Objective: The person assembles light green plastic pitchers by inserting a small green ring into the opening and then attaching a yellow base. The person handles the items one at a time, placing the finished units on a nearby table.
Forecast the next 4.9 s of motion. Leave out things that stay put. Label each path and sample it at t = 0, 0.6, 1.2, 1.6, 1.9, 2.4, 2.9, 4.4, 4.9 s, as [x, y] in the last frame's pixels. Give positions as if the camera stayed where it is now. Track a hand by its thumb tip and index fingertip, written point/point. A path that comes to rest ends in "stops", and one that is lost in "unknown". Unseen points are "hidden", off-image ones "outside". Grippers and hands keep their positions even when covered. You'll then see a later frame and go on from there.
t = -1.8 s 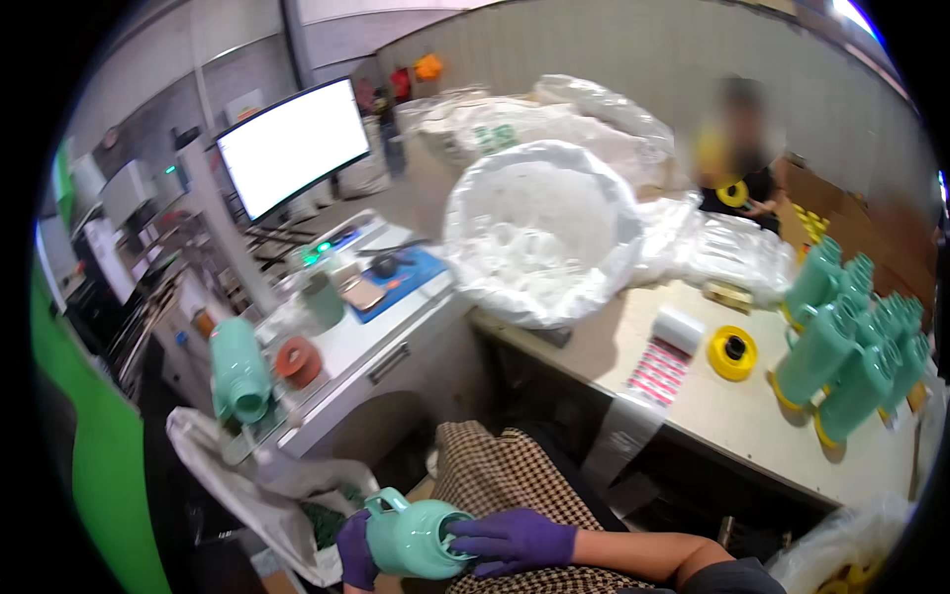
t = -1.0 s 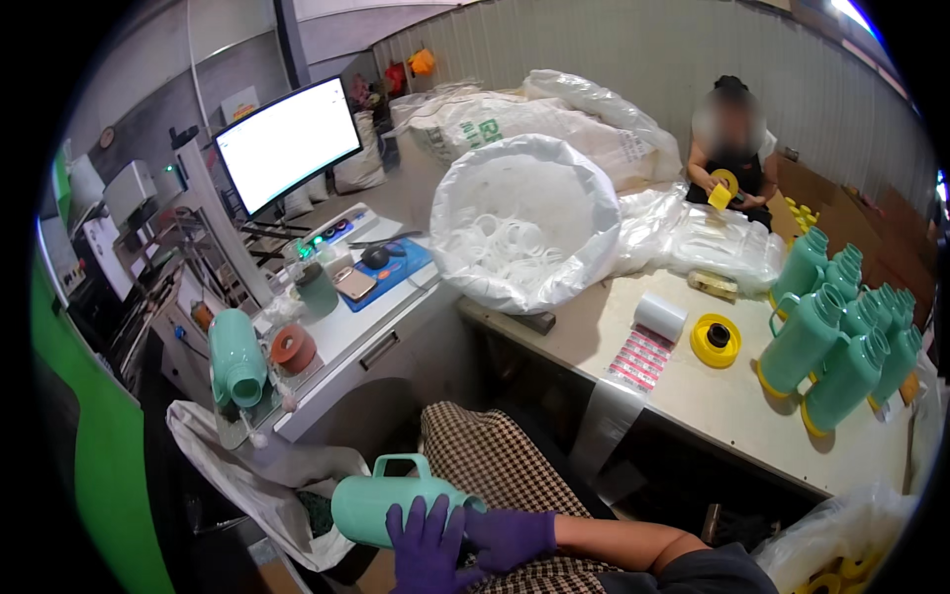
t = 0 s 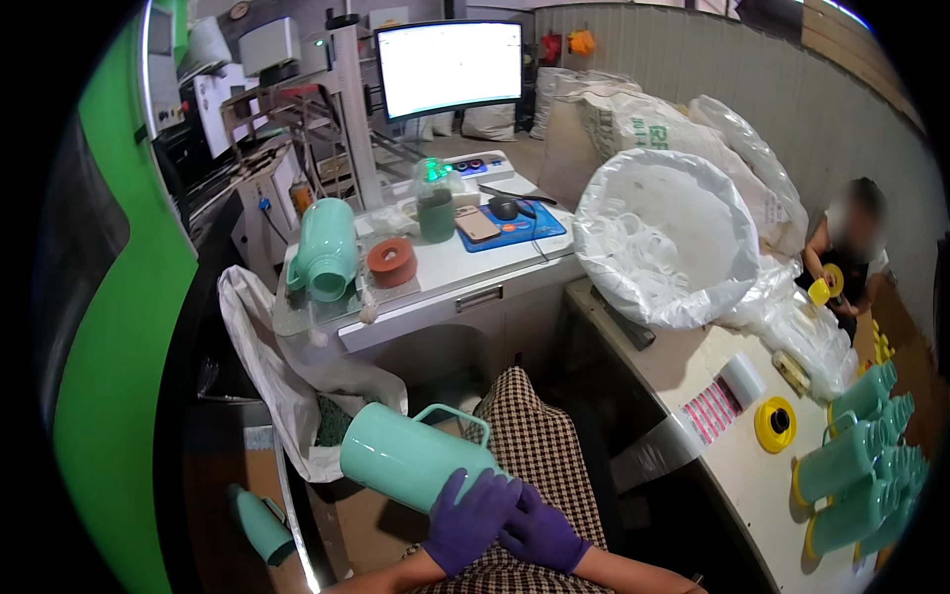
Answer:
light green plastic pitcher: [416, 460] [390, 459] [377, 443] [403, 462] [412, 458] [404, 441] [392, 441] [561, 463] [556, 462]
white plastic ring: hidden hidden hidden hidden [497, 451] [440, 472] hidden hidden hidden
left hand: [500, 511]/[511, 481] [472, 496]/[467, 467] [417, 491]/[372, 448] [434, 499]/[392, 454] [448, 496]/[413, 450] [457, 491]/[420, 438] [464, 493]/[442, 439] [504, 551]/[535, 576] [507, 544]/[544, 571]
right hand: [497, 534]/[494, 510] [471, 530]/[456, 511] [646, 288]/[653, 276] [621, 289]/[620, 268] [504, 476]/[505, 459] [453, 495]/[433, 478] [457, 487]/[451, 479] [691, 416]/[700, 409] [655, 416]/[659, 413]

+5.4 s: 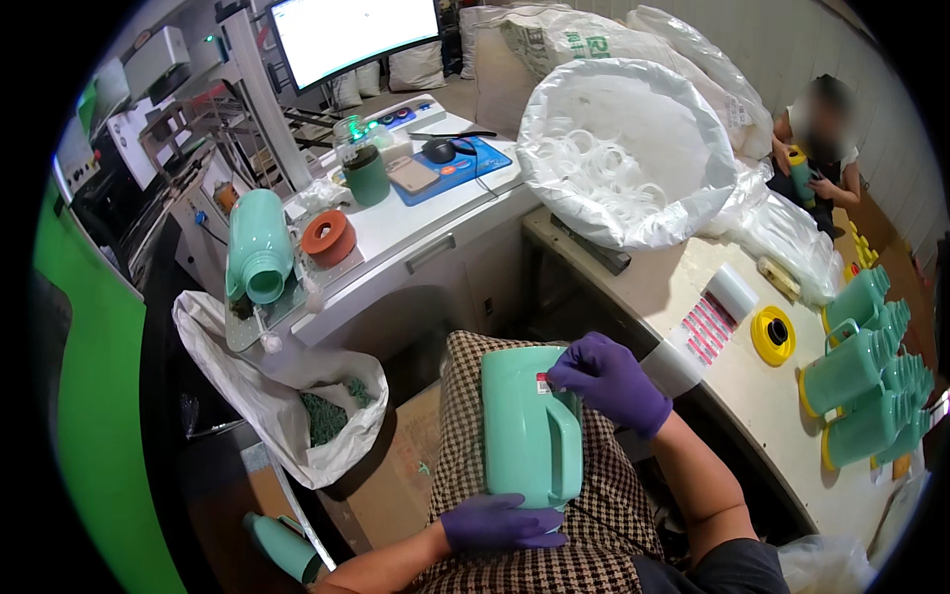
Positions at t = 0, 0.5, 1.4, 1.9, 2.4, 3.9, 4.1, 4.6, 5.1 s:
light green plastic pitcher: [530, 426] [316, 458] [256, 248] [268, 232] [259, 246] stops
light green plastic pitcher: [258, 247] [258, 247] [570, 467] [559, 515] [567, 501] [496, 410] [494, 414] [550, 446] [573, 455]
yellow round base: [773, 334] [773, 334] [773, 334] [773, 334] [773, 334] [674, 443] [627, 453] [667, 399] [670, 432]
left hand: [521, 517]/[564, 534] [340, 538]/[299, 526] [314, 275]/[281, 250] [309, 270]/[259, 248] [472, 536]/[470, 446] [378, 425]/[398, 408] [372, 426]/[395, 406] [409, 438]/[433, 427] [424, 443]/[436, 429]
right hand: [552, 379]/[566, 364] [406, 318]/[376, 287] [697, 483]/[696, 448] [606, 519]/[615, 492] [549, 556]/[549, 508] [712, 438]/[711, 405] [628, 459]/[657, 425] [686, 432]/[683, 382] [688, 469]/[673, 420]

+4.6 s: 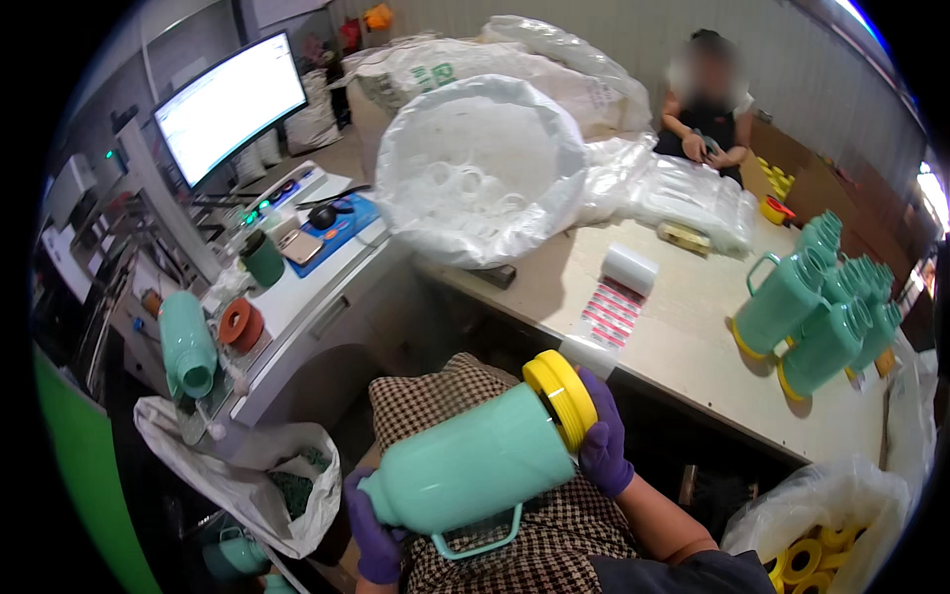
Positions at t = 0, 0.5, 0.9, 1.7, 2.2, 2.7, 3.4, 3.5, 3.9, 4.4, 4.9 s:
light green plastic pitcher: [468, 468] [463, 474] [453, 484] [504, 461] [773, 365] [773, 268] hidden hidden hidden [761, 297] [761, 297]
light green plastic pitcher: [279, 585] [279, 585] [279, 585] [279, 585] [279, 585] [279, 585] [279, 585] [280, 589] outside [329, 525] [311, 514]
yellow round base: [561, 398] [569, 429] [586, 459] [612, 415] [721, 404] [739, 305] hidden hidden hidden [729, 333] [729, 333]
left hand: [348, 488]/[368, 474] [359, 489]/[368, 474] [353, 479]/[348, 459] [389, 469]/[381, 422] [558, 469]/[566, 424] [484, 465]/[493, 447] outside outside outside [361, 551]/[331, 529] [416, 523]/[348, 482]
right hand: [593, 423]/[584, 374] [604, 459]/[580, 415] [646, 447]/[613, 368] [593, 459]/[617, 357] [738, 391]/[801, 383] [741, 296]/[785, 292] outside outside outside [418, 510]/[402, 425] [414, 557]/[379, 492]

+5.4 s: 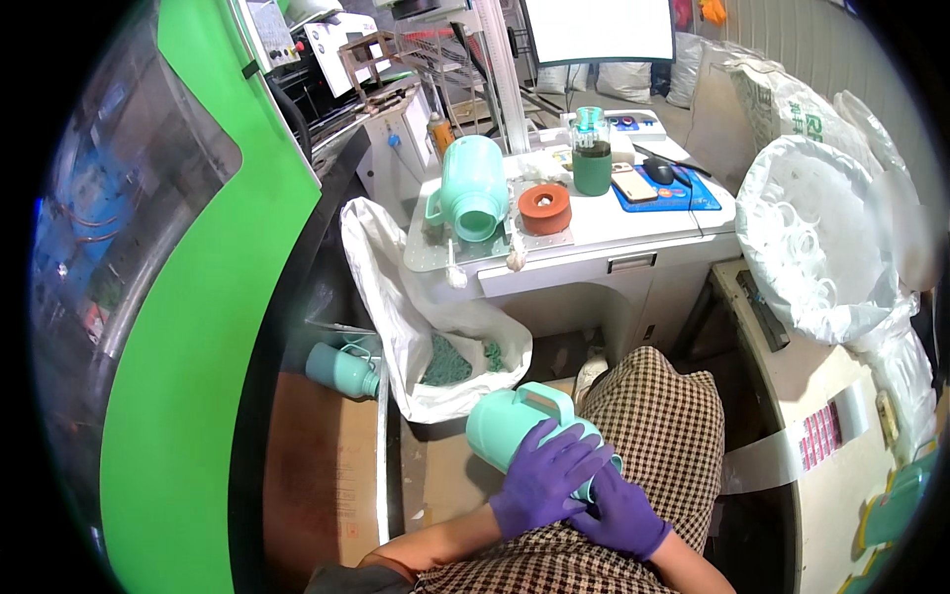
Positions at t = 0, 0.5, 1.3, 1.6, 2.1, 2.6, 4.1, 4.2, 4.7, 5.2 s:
light green plastic pitcher: [522, 431] [545, 436] [534, 446] [518, 459] [535, 438] [543, 429] [549, 409] [552, 409] [603, 406] [644, 451]
white plastic ring: hidden hidden hidden hidden [814, 281] [616, 441] hidden hidden hidden hidden
left hand: [594, 497]/[607, 450] [605, 496]/[633, 475] [568, 490]/[565, 454] [529, 493]/[507, 474] [543, 470]/[521, 454] [555, 461]/[523, 401] [591, 473]/[608, 423] [590, 477]/[608, 424] [606, 494]/[614, 459] [592, 533]/[605, 529]
right hand: [572, 516]/[581, 470] [608, 506]/[616, 489] [630, 489]/[647, 432] [573, 399]/[576, 341] [810, 282]/[814, 278] [623, 464]/[623, 443] [602, 474]/[594, 452] [601, 477]/[593, 457] [669, 488]/[677, 470] [799, 450]/[804, 452]

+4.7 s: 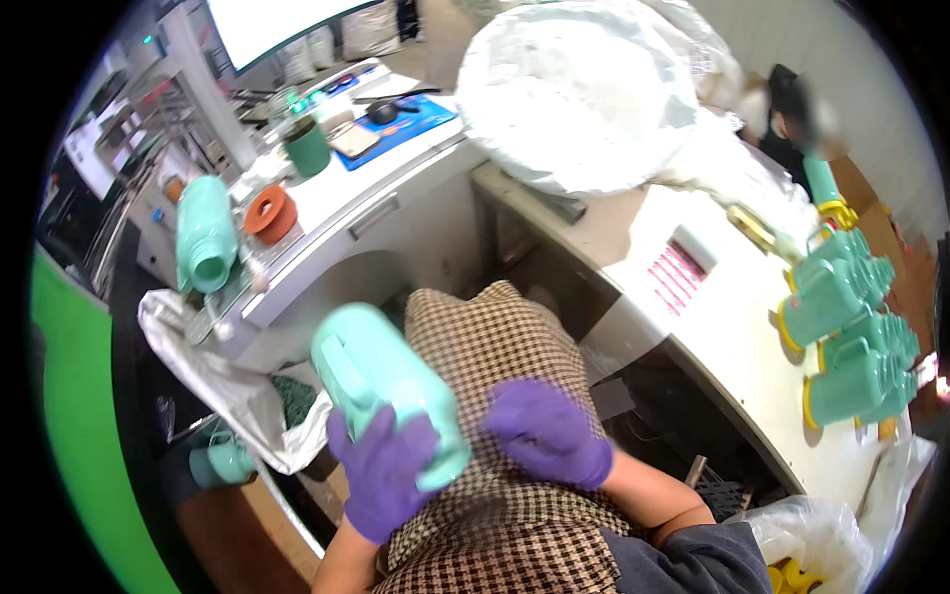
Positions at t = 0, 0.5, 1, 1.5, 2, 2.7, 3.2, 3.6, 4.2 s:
light green plastic pitcher: [205, 233] [205, 233] [205, 233] [205, 233] [210, 224] [473, 455] [454, 480] [410, 427] [479, 353]
light green plastic pitcher: [386, 386] [488, 389] [497, 385] [402, 383] [193, 437] [210, 222] [214, 231] stops
small red and white sticker: hidden [663, 295] [510, 346] hidden hidden hidden hidden hidden hidden
left hand: [454, 462]/[431, 430] [494, 488]/[502, 479] [484, 482]/[522, 484] [410, 481]/[373, 454] [243, 515]/[207, 526] [255, 252]/[224, 239] [474, 463]/[447, 319] [313, 415]/[299, 361] [349, 324]/[370, 308]
right hand: [510, 429]/[500, 413] [664, 305]/[671, 304] [521, 332]/[528, 333] [507, 249]/[510, 217] [252, 274]/[241, 263] [600, 471]/[612, 436] [515, 474]/[548, 339] [666, 486]/[661, 457] [737, 581]/[730, 592]

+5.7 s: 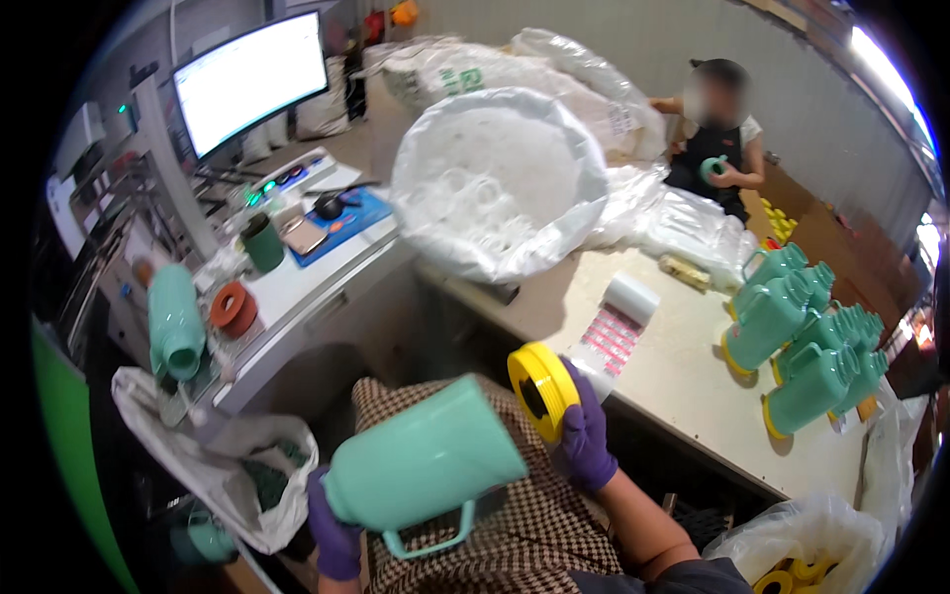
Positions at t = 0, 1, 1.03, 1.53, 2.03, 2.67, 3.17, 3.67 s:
light green plastic pitcher: [425, 457] [462, 463] [469, 462] [707, 425] [797, 373] hidden hidden hidden
yellow round base: [542, 391] [561, 415] [570, 414] [710, 417] hidden hidden hidden hidden
left hand: [322, 482]/[332, 468] [341, 490]/[342, 466] [343, 483]/[346, 460] [684, 499]/[690, 409] [440, 499]/[440, 485] [231, 535]/[225, 530] [224, 543]/[221, 541] [225, 551]/[222, 547]
right hand: [571, 409]/[560, 367] [569, 448]/[558, 398] [571, 458]/[569, 397] [684, 453]/[749, 440] [748, 431]/[761, 419] [734, 427]/[765, 413] [666, 499]/[670, 467] [615, 478]/[604, 462]

